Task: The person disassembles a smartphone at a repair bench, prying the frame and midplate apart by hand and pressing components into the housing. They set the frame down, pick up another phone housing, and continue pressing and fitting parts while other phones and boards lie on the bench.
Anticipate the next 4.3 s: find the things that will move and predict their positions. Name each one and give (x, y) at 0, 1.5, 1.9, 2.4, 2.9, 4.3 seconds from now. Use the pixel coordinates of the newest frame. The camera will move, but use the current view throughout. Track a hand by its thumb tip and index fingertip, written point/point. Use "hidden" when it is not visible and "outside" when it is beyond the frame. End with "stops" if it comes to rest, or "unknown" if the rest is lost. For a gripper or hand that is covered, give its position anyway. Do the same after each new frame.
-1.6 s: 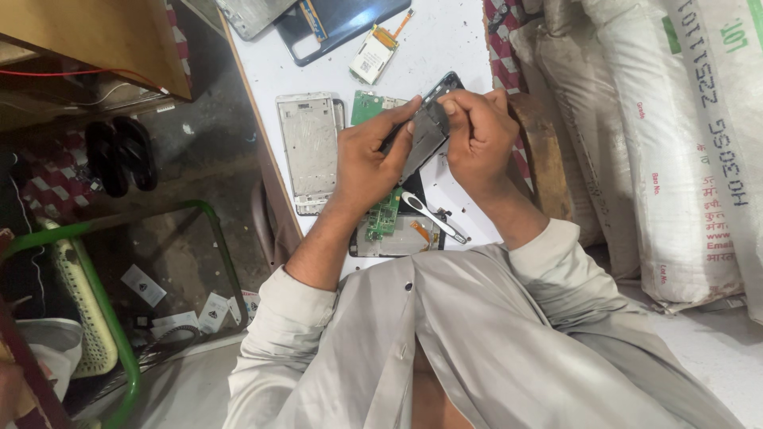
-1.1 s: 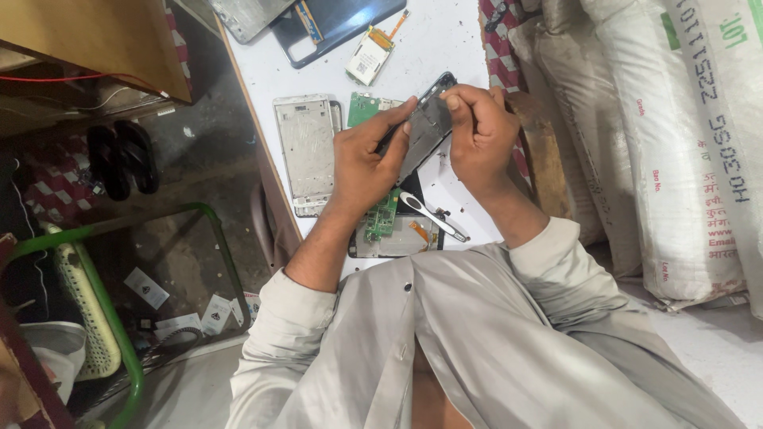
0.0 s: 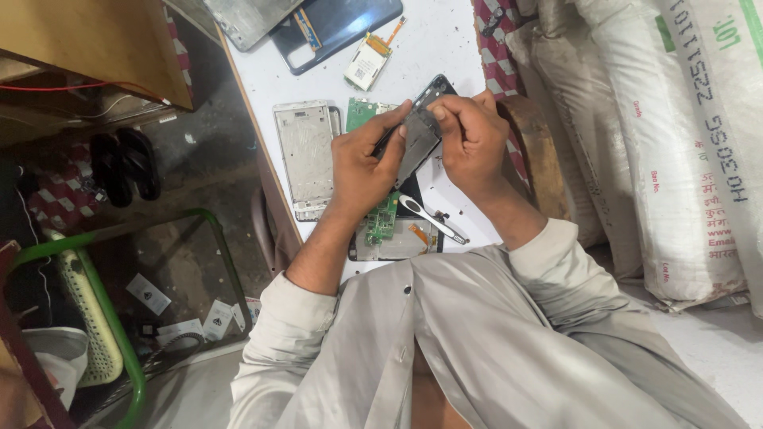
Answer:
right hand: (434, 106)/(432, 109) (432, 107)/(430, 108) (430, 108)/(426, 110) (430, 108)/(427, 109) (430, 109)/(426, 111) (460, 97)/(451, 93)

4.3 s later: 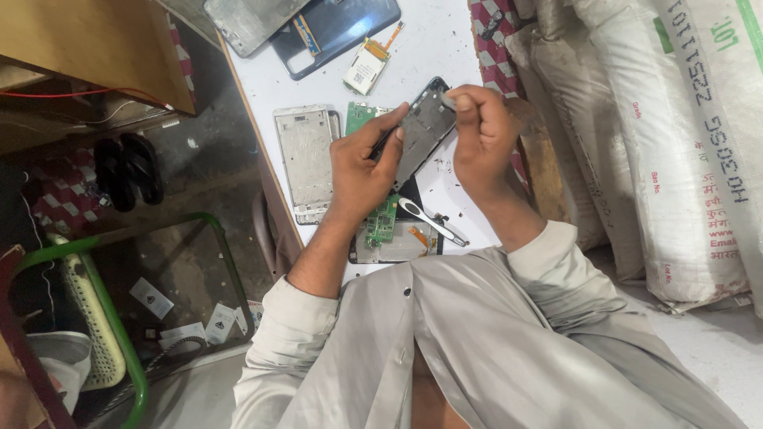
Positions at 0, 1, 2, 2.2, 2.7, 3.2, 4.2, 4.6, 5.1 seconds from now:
left hand: (399, 131)/(403, 107) (396, 120)/(396, 93) (394, 125)/(397, 99) stops
right hand: (459, 100)/(450, 96) (421, 115)/(416, 111) (425, 114)/(429, 121) (417, 122)/(421, 129) (417, 121)/(420, 124) (413, 123)/(413, 128) (416, 129)/(409, 119) stops

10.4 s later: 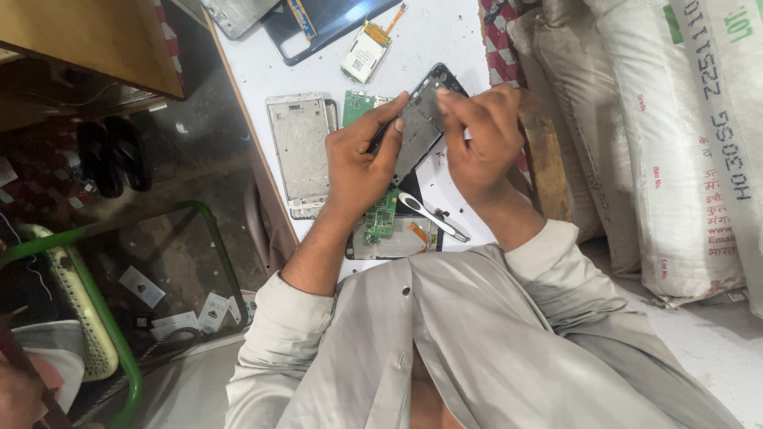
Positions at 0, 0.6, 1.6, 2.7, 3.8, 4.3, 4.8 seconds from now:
right hand: (442, 103)/(441, 93) (436, 100)/(432, 90) (447, 87)/(431, 95) (443, 85)/(433, 94) (452, 94)/(429, 97) (451, 96)/(427, 104) (447, 96)/(428, 105)

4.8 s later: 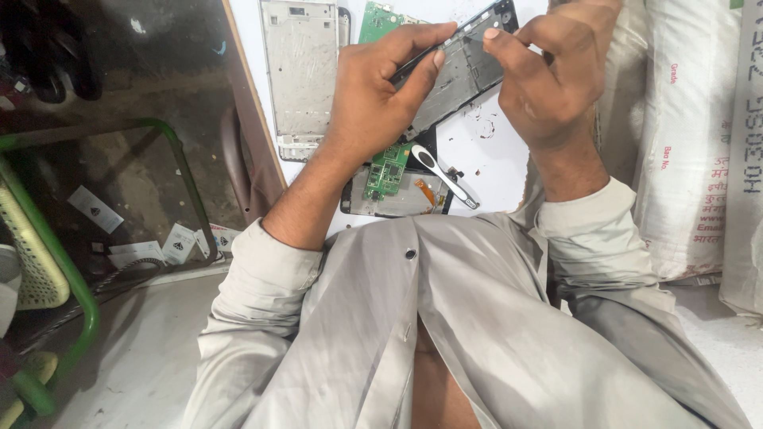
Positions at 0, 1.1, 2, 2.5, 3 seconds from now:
left hand: (440, 54)/(450, 26) (440, 59)/(449, 35) (444, 63)/(454, 39) (442, 63)/(452, 41) (439, 61)/(446, 34)
right hand: (510, 31)/(489, 40) (518, 37)/(499, 39) (527, 40)/(499, 42) (522, 28)/(508, 34) (505, 56)/(510, 44)

